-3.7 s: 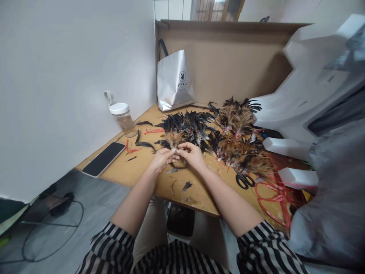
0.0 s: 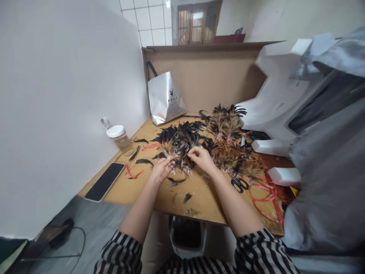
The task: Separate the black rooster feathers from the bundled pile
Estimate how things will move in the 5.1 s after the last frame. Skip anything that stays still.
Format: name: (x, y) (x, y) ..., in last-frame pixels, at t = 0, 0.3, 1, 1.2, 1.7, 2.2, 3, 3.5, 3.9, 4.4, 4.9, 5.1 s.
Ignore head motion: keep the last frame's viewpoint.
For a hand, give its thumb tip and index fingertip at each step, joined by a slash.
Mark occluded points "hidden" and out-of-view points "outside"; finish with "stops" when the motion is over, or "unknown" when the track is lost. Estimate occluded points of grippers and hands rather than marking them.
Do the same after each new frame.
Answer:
brown and black feather bundle: (168, 151) (178, 150) (179, 152) (178, 151) (181, 156) (181, 157) (180, 164) (183, 155) (182, 159) (180, 168) (185, 159) (182, 160)
left hand: (172, 159)/(171, 160) (178, 159)/(180, 159) (180, 159)/(181, 162) (180, 159)/(181, 163) (185, 164)/(184, 169) (183, 167)/(181, 171) (187, 177)/(184, 181) (180, 167)/(180, 171) (179, 166)/(180, 169) (182, 177)/(181, 184) (181, 171)/(182, 176) (180, 169)/(181, 173)
right hand: (190, 155)/(189, 156) (191, 154)/(188, 156) (189, 158)/(186, 159) (189, 157)/(187, 158) (187, 158)/(185, 159) (184, 165)/(186, 166) (183, 167)/(184, 169) (185, 166)/(186, 168) (181, 172)/(181, 174) (183, 173)/(185, 174) (183, 169)/(187, 174) (182, 168)/(185, 171)

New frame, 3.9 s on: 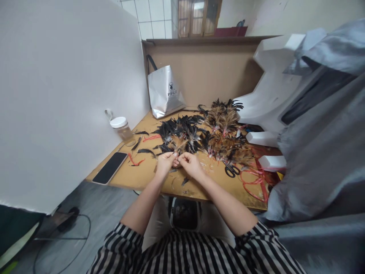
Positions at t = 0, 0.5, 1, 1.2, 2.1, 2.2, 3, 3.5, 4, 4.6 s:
brown and black feather bundle: (180, 147) (178, 155) (183, 147) (181, 148) (194, 171) (190, 158) (185, 150) (188, 149) stops
left hand: (178, 153)/(178, 157) (181, 163)/(179, 169) (179, 156)/(180, 162) (179, 156)/(179, 159) (184, 172)/(184, 175) (184, 168)/(183, 172) (184, 163)/(185, 164) (186, 162)/(186, 164) (185, 161)/(184, 161) (187, 159)/(188, 159)
right hand: (179, 158)/(180, 161) (182, 158)/(183, 160) (181, 156)/(185, 160) (181, 155)/(183, 158) (183, 161)/(183, 165) (183, 156)/(184, 162) (186, 160)/(190, 159) (191, 157)/(197, 158) stops

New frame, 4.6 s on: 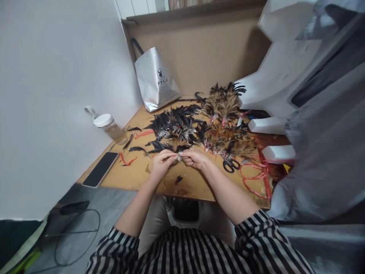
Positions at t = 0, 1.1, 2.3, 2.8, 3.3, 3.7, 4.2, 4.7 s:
brown and black feather bundle: (179, 148) (178, 153) (175, 154) (174, 154) stops
left hand: (176, 157)/(178, 156) (180, 162)/(174, 159) (178, 163)/(176, 163) (177, 163)/(176, 162) (175, 162)/(174, 161) (177, 166)/(174, 163) (174, 166)/(174, 164) (170, 164)/(174, 163)
right hand: (180, 154)/(187, 155) (183, 161)/(184, 163) (179, 161)/(174, 159) (178, 159)/(178, 162) (178, 162)/(178, 165) (178, 160)/(174, 161) (176, 163)/(174, 165) (175, 163)/(176, 165)

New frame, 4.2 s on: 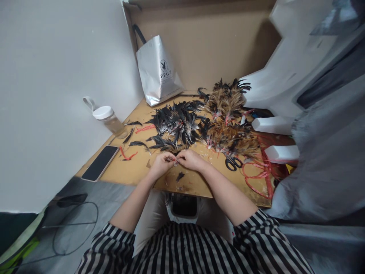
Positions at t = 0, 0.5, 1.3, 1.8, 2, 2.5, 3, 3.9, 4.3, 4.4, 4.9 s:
brown and black feather bundle: (175, 152) (175, 152) (174, 151) (173, 151) (174, 151) (174, 152) (174, 146) (189, 132) (186, 134) stops
left hand: (176, 162)/(176, 161) (172, 160)/(176, 159) (173, 159)/(175, 160) (172, 160)/(175, 160) (172, 160)/(175, 161) (171, 162)/(175, 163) (172, 156)/(173, 155) (189, 141)/(188, 141) (186, 142)/(184, 142) (186, 142)/(183, 143) (183, 143)/(182, 142)
right hand: (178, 159)/(176, 161) (177, 159)/(177, 161) (177, 159)/(176, 159) (177, 159)/(176, 159) (178, 159)/(176, 160) (181, 156)/(180, 158) (179, 152)/(177, 153) (191, 138)/(191, 139) (188, 141)/(190, 142) (187, 141)/(190, 143) (185, 141)/(186, 144)

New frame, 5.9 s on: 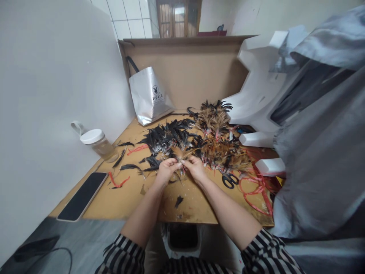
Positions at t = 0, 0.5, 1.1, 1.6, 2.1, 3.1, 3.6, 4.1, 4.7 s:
brown and black feather bundle: (181, 155) (182, 155) (182, 156) (179, 156) (181, 157) (183, 158) (228, 152) (230, 155) (225, 157)
right hand: (182, 161)/(186, 163) (184, 160)/(187, 163) (182, 163)/(184, 164) (180, 164)/(181, 165) (182, 163)/(184, 164) (184, 164)/(184, 164) (222, 156)/(223, 155) (228, 161)/(237, 152) (232, 166)/(238, 149)

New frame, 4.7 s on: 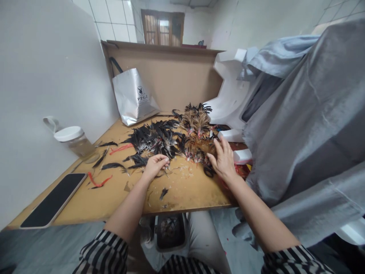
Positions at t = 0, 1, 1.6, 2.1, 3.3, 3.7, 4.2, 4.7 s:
small tuft of dark feathers: (167, 167) (165, 166) (156, 159) (151, 161) (155, 160) (149, 167) (147, 167) (160, 161)
long black rooster feather: hidden hidden hidden hidden hidden (126, 140) (122, 133) (129, 133)
left hand: (169, 159)/(168, 160) (166, 157)/(166, 158) (149, 150)/(150, 151) (139, 147)/(142, 151) (153, 152)/(153, 152) (144, 150)/(144, 153) (141, 150)/(138, 149) (143, 151)/(142, 152)
right hand: (209, 155)/(214, 140) (190, 157)/(195, 147) (198, 143)/(198, 138) (164, 156)/(162, 157) (158, 153)/(157, 157) (151, 160)/(150, 160) (150, 162)/(148, 160) (161, 148)/(162, 148)

